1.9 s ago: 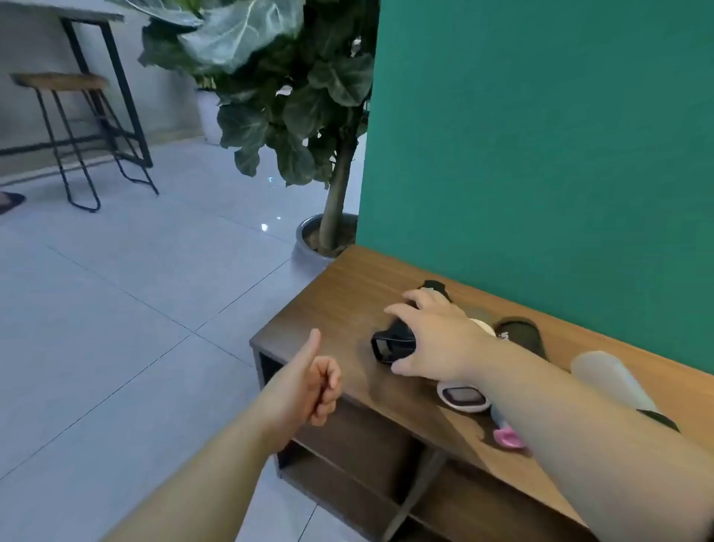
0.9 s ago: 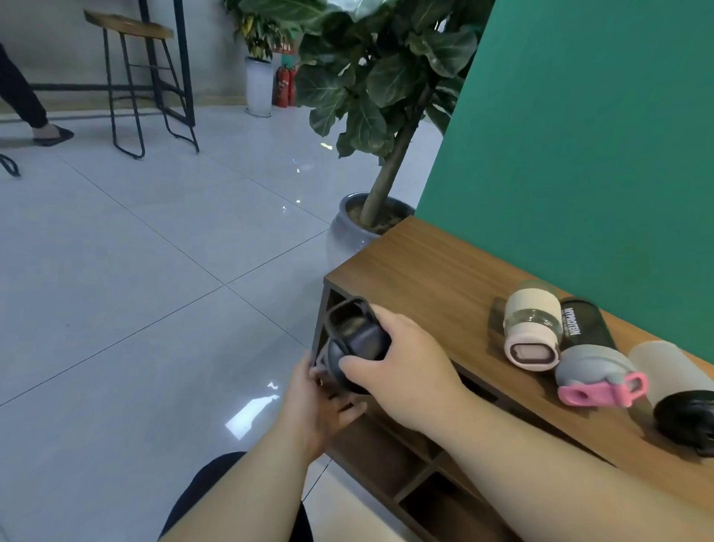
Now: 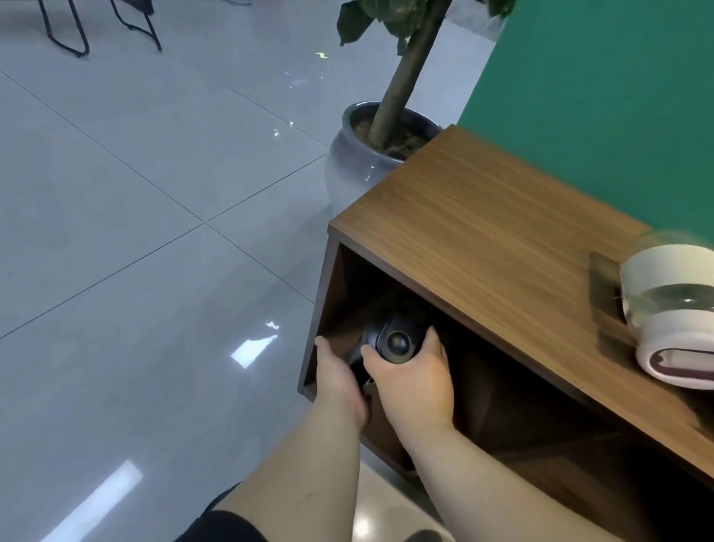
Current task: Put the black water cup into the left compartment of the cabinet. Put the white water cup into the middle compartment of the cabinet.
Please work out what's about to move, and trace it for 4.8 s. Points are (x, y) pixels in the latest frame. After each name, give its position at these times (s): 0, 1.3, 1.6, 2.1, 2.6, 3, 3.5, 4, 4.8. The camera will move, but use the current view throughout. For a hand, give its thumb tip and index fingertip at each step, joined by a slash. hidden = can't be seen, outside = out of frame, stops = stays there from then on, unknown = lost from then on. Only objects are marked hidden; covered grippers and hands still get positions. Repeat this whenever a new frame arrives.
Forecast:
white cup with cream sleeve: (673, 310) (673, 310) (694, 301) (653, 290) (474, 448) (461, 421) (464, 396) (462, 386) (471, 397)
left hand: (325, 327)/(351, 345) (338, 326)/(340, 347) (383, 351)/(397, 362) (396, 373)/(430, 389) (412, 397)/(443, 417) (428, 408)/(454, 424) (422, 376)/(466, 404) (421, 359)/(452, 393) (477, 405)/(485, 418)
right hand: (361, 349)/(430, 321) (451, 440)/(446, 401) (697, 353)/outside (647, 349)/outside outside/(594, 423) (459, 438)/(531, 385) (450, 403)/(498, 369) (445, 388)/(474, 367) outside

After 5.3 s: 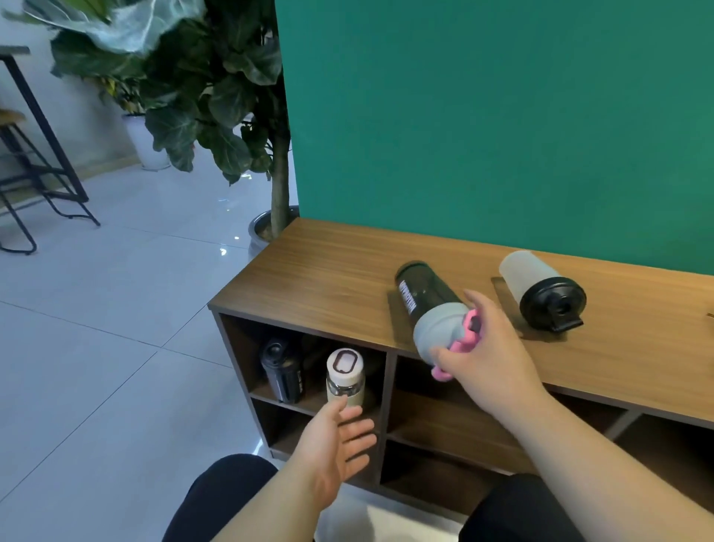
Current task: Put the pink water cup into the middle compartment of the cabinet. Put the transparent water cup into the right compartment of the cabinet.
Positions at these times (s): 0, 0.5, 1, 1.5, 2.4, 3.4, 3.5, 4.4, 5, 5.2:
dark shaker with grey lid and pink cap: (435, 316) (472, 465) (443, 423) (431, 405) (436, 397) stops
translucent shaker with black lid: (540, 289) (540, 289) (540, 289) (540, 289) (540, 289) (531, 459) (527, 482) (503, 443) stops
left hand: (346, 400)/(367, 414) (428, 423)/(446, 447) (422, 416)/(448, 428) (414, 410)/(435, 411) (428, 430)/(446, 449) (456, 422)/(469, 440) (463, 422)/(489, 457) (483, 437)/(516, 446) (485, 438)/(510, 442) (483, 435)/(508, 440)
right hand: (433, 356)/(462, 288) (494, 491)/(499, 418) (418, 442)/(455, 387) (414, 409)/(443, 387) (505, 401)/(506, 368) (593, 496)/(559, 406) (591, 520)/(548, 433) (490, 444)/(512, 399) (490, 437)/(504, 404) (491, 437)/(505, 404)

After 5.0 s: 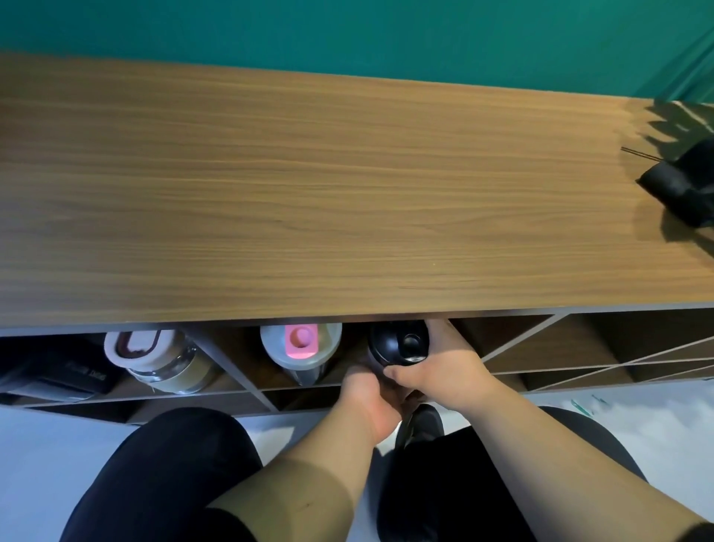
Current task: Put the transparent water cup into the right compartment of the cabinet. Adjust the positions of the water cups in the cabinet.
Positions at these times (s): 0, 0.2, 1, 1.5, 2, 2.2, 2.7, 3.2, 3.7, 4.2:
translucent shaker with black lid: (397, 351) (398, 352) (397, 345) (398, 345) (403, 336) stops
left hand: (378, 356)/(407, 350) (375, 352)/(404, 348) (362, 336)/(369, 341) (365, 336)/(369, 346) (295, 381)/(296, 382) (260, 355)/(267, 357) (270, 340)/(275, 326) (170, 398)/(188, 404) (91, 342)/(105, 339) (83, 347)/(109, 348)
right hand: (383, 371)/(397, 318) (383, 370)/(398, 318) (391, 374)/(410, 310) (392, 377)/(419, 306) (325, 414)/(349, 361) (301, 382)/(347, 313) (295, 363)/(325, 306) (230, 476)/(264, 432) (146, 353)/(185, 314) (150, 356)/(197, 324)

